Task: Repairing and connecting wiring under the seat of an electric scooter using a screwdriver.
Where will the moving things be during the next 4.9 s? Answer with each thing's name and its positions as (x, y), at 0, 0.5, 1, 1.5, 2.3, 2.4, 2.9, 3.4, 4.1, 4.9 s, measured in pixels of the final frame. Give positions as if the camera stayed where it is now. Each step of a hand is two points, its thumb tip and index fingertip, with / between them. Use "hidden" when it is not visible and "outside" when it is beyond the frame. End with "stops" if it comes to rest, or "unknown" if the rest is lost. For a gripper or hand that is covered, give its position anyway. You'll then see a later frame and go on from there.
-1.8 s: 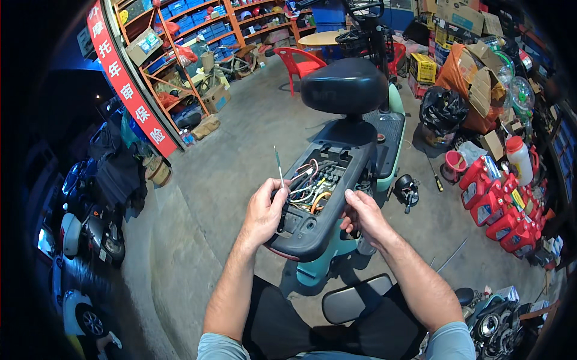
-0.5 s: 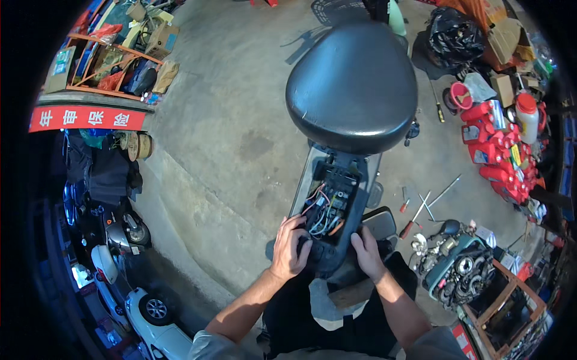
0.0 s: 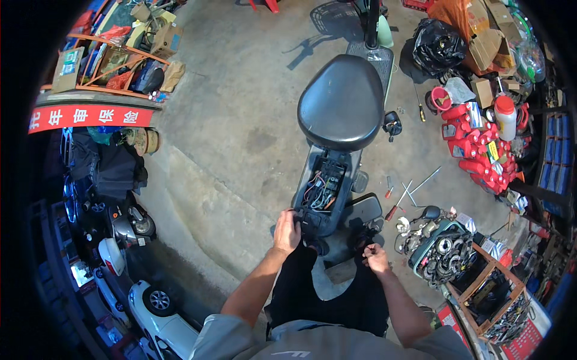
left hand: (297, 225)/(296, 215) (263, 228)/(259, 222) (218, 212)/(220, 212) (204, 175)/(207, 178) (225, 50)/(228, 52) (240, 28)/(243, 30) outside outside outside outside
right hand: (365, 248)/(365, 248) (382, 242)/(382, 242) (297, 166)/(301, 167) (297, 189)/(299, 189) outside outside outside outside outside outside

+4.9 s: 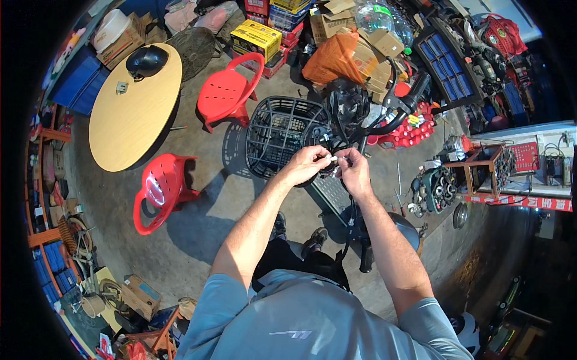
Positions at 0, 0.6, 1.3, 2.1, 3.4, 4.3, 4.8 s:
white wire connector: (334, 158) (337, 160) (332, 164) (316, 157) hidden hidden hidden
left hand: (330, 160)/(330, 160) (331, 161)/(329, 159) (325, 155)/(322, 152) (284, 157)/(286, 149) (365, 274)/(363, 273) (369, 280)/(369, 277) (395, 292)/(392, 291)
right hand: (339, 158)/(337, 157) (342, 163)/(344, 157) (336, 173)/(335, 163) (392, 223)/(393, 215) (388, 316)/(388, 313) (445, 264)/(443, 264) (436, 224)/(435, 225)

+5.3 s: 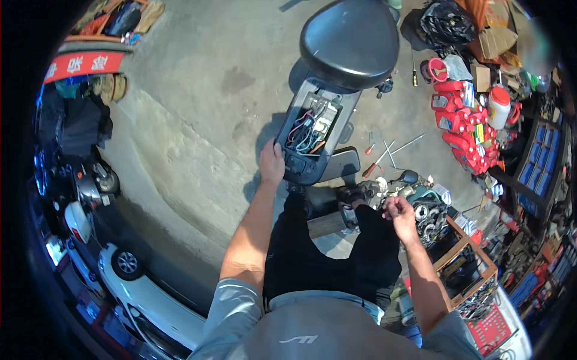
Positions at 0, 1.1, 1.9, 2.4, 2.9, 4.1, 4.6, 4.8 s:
mint-green electric scooter: (338, 76) (317, 107) (338, 91) (335, 106) (328, 111) (333, 113) (329, 112) (328, 113)
left hand: (276, 146)/(274, 140) (269, 145)/(265, 135) (276, 144)/(272, 133) (265, 162)/(261, 151) (267, 157)/(261, 145) (271, 162)/(266, 150) stops
right hand: (389, 203)/(386, 201) (339, 121)/(330, 128) (342, 119)/(332, 129) (332, 137)/(322, 143) (335, 136)/(326, 144) stops

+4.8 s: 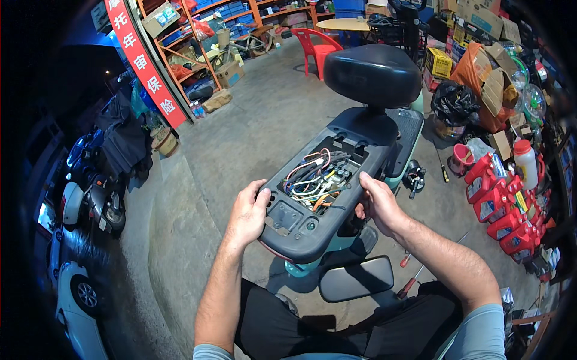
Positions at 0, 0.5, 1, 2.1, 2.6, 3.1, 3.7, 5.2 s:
long red-handled screwdriver: (411, 282) (411, 282) (411, 282) hidden hidden (538, 176) (360, 73) (339, 81)
left hand: (266, 190)/(267, 183) (258, 186)/(259, 180) (256, 185)/(257, 178) (272, 177)/(272, 172) (275, 179)/(274, 173) (280, 179)/(279, 173) (282, 182)/(279, 174) (286, 185)/(284, 176)
right hand: (362, 173)/(353, 191) (373, 178)/(372, 192) (417, 279)/(417, 280) unknown

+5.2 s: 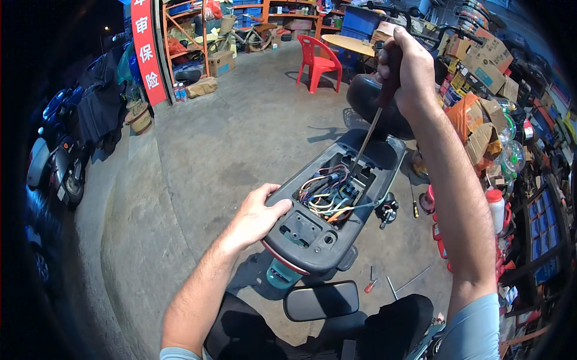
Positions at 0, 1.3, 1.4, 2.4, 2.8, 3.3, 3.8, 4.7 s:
left hand: (283, 201)/(279, 189) (284, 202)/(282, 189) (283, 202)/(280, 189) (321, 203)/(321, 196) (320, 206)/(322, 196) (336, 172)/(337, 162) (334, 171)/(337, 169) (330, 176)/(331, 168)
right hand: (393, 33)/(385, 46) (385, 62)/(389, 59) (387, 63)/(389, 62) (377, 70)/(381, 65) (380, 70)/(373, 56) (370, 78)/(365, 61) (386, 77)/(368, 64) (385, 79)/(379, 67)

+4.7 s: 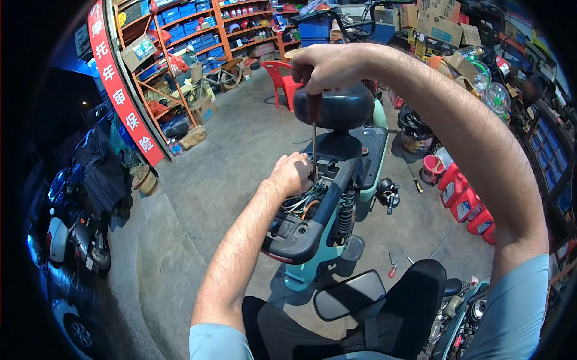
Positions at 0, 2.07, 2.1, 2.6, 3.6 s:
long red-handled screwdriver: (315, 124) (319, 122) (317, 122) (347, 100) (435, 241)
right hand: (302, 91)/(299, 81) (316, 86)/(313, 81) (318, 86)/(311, 82) (378, 67)/(370, 60) (448, 248)/(448, 243)

